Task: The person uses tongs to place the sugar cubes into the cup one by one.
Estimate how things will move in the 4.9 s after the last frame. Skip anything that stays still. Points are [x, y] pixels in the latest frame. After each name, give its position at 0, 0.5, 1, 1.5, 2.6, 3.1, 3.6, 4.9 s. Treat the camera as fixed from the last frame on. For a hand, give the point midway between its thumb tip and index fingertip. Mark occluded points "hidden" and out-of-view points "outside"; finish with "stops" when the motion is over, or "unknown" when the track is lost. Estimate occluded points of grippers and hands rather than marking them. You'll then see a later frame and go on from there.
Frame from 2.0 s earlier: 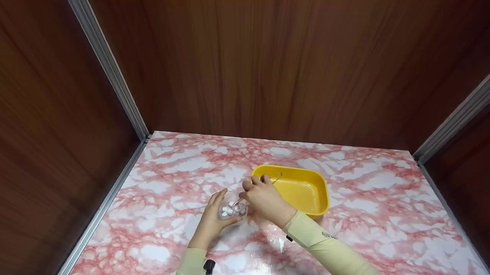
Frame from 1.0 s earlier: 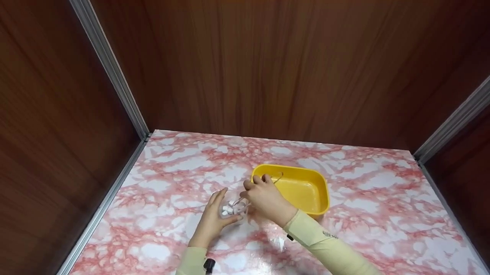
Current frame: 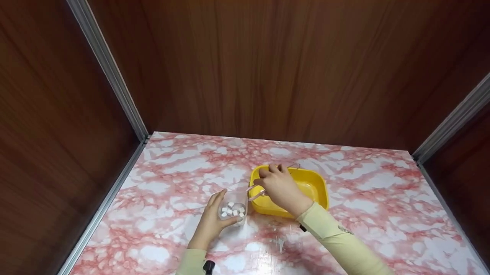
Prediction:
metal tongs with pink tips: [273, 182] [280, 177] [285, 175] [287, 175] [284, 176] [283, 177] stops
right hand: [263, 186] [270, 183] [276, 180] [277, 179] [274, 182] [272, 184] stops

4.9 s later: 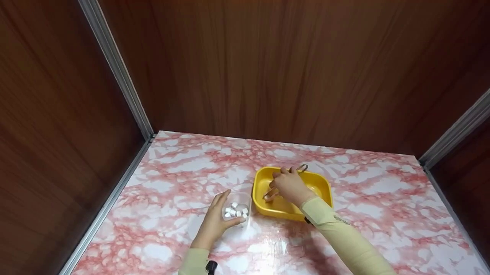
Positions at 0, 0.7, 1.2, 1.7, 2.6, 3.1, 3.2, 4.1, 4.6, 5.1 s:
metal tongs with pink tips: [286, 181] [290, 179] [293, 178] [294, 177] [284, 178] [272, 183] [270, 183] [258, 193] stops
white sugar cube: [267, 196] [269, 194] [272, 192] [273, 190] [261, 193] [250, 199] [247, 201] [238, 210] hidden hidden
right hand: [276, 189] [278, 186] [284, 184] [285, 183] [273, 184] [262, 189] [260, 191] [253, 198] stops

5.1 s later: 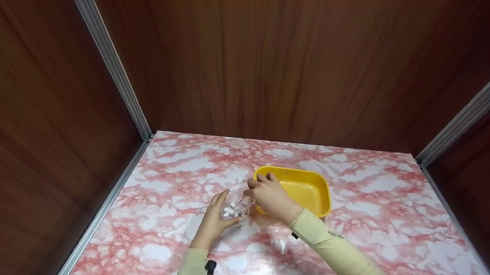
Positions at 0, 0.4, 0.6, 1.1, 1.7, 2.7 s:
metal tongs with pink tips: [259, 194] [267, 196] [279, 198] [293, 209] [303, 234] [305, 240]
right hand: [252, 199] [257, 198] [266, 200] [279, 210] [290, 232] [295, 239]

